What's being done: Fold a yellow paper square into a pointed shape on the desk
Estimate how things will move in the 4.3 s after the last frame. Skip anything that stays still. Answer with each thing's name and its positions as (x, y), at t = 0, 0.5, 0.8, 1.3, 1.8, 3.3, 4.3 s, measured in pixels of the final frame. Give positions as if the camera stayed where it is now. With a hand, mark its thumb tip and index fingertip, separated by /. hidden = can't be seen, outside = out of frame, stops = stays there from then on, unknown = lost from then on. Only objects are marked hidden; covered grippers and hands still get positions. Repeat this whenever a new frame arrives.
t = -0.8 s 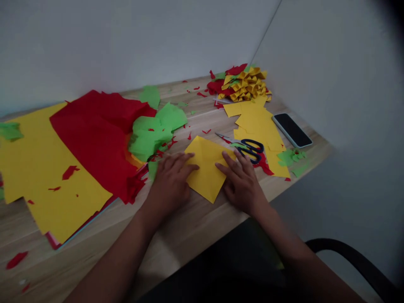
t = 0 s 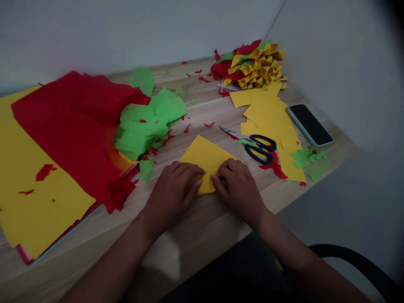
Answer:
yellow paper square: (207, 166) (206, 164) (207, 165) (206, 165) (206, 163) (209, 186) (208, 194)
left hand: (200, 182)/(204, 179) (199, 183)/(207, 183) (195, 185)/(207, 177) (194, 187)/(208, 178) (196, 184)/(208, 175) (202, 222)/(212, 202) (193, 238)/(203, 232)
right hand: (214, 176)/(217, 183) (215, 174)/(219, 184) (215, 173)/(220, 185) (215, 174)/(221, 185) (214, 173)/(220, 184) (213, 246)/(205, 227) (218, 205)/(221, 210)

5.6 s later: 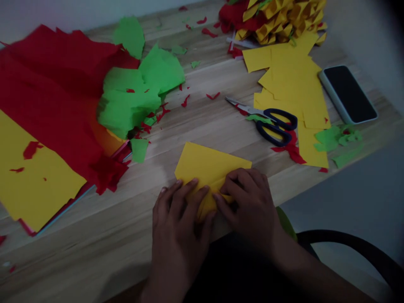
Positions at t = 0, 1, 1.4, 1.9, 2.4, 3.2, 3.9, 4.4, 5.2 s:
yellow paper square: (208, 177) (212, 178) (213, 178) (212, 179) (213, 178) (211, 176) (215, 183) (215, 190) (209, 187)
left hand: (203, 207)/(206, 189) (199, 220)/(202, 201) (210, 239)/(212, 210) (179, 253)/(184, 224) (182, 244)/(194, 218) (182, 212)/(190, 199) (192, 217)/(201, 193) (199, 214)/(203, 211) (200, 239)/(215, 231)
right hand: (219, 190)/(222, 196) (226, 228)/(221, 202) (225, 234)/(213, 209) (226, 226)/(211, 206) (206, 240)/(194, 213) (204, 225)/(195, 197) (221, 234)/(212, 207) (235, 214)/(235, 212) (213, 196)/(217, 194)

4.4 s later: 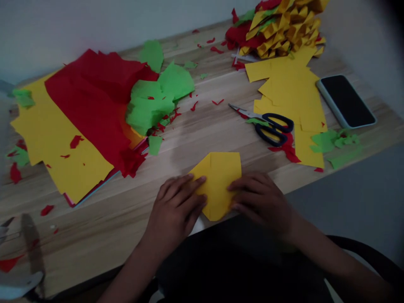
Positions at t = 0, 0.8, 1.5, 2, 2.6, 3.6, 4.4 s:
yellow paper square: (217, 182) (212, 179) (211, 179) (212, 179) (212, 182) (216, 180) (206, 205)
left hand: (201, 201)/(205, 199) (202, 222)/(214, 216) (207, 229)/(219, 211) (207, 225)/(220, 208) (194, 229)/(210, 218) (208, 206)/(211, 192) (191, 210)/(189, 214)
right hand: (233, 202)/(233, 201) (214, 186)/(218, 185) (215, 186)/(218, 187) (222, 216)/(212, 196) (234, 213)/(220, 199) (244, 209)/(228, 190) (245, 209)/(243, 210)

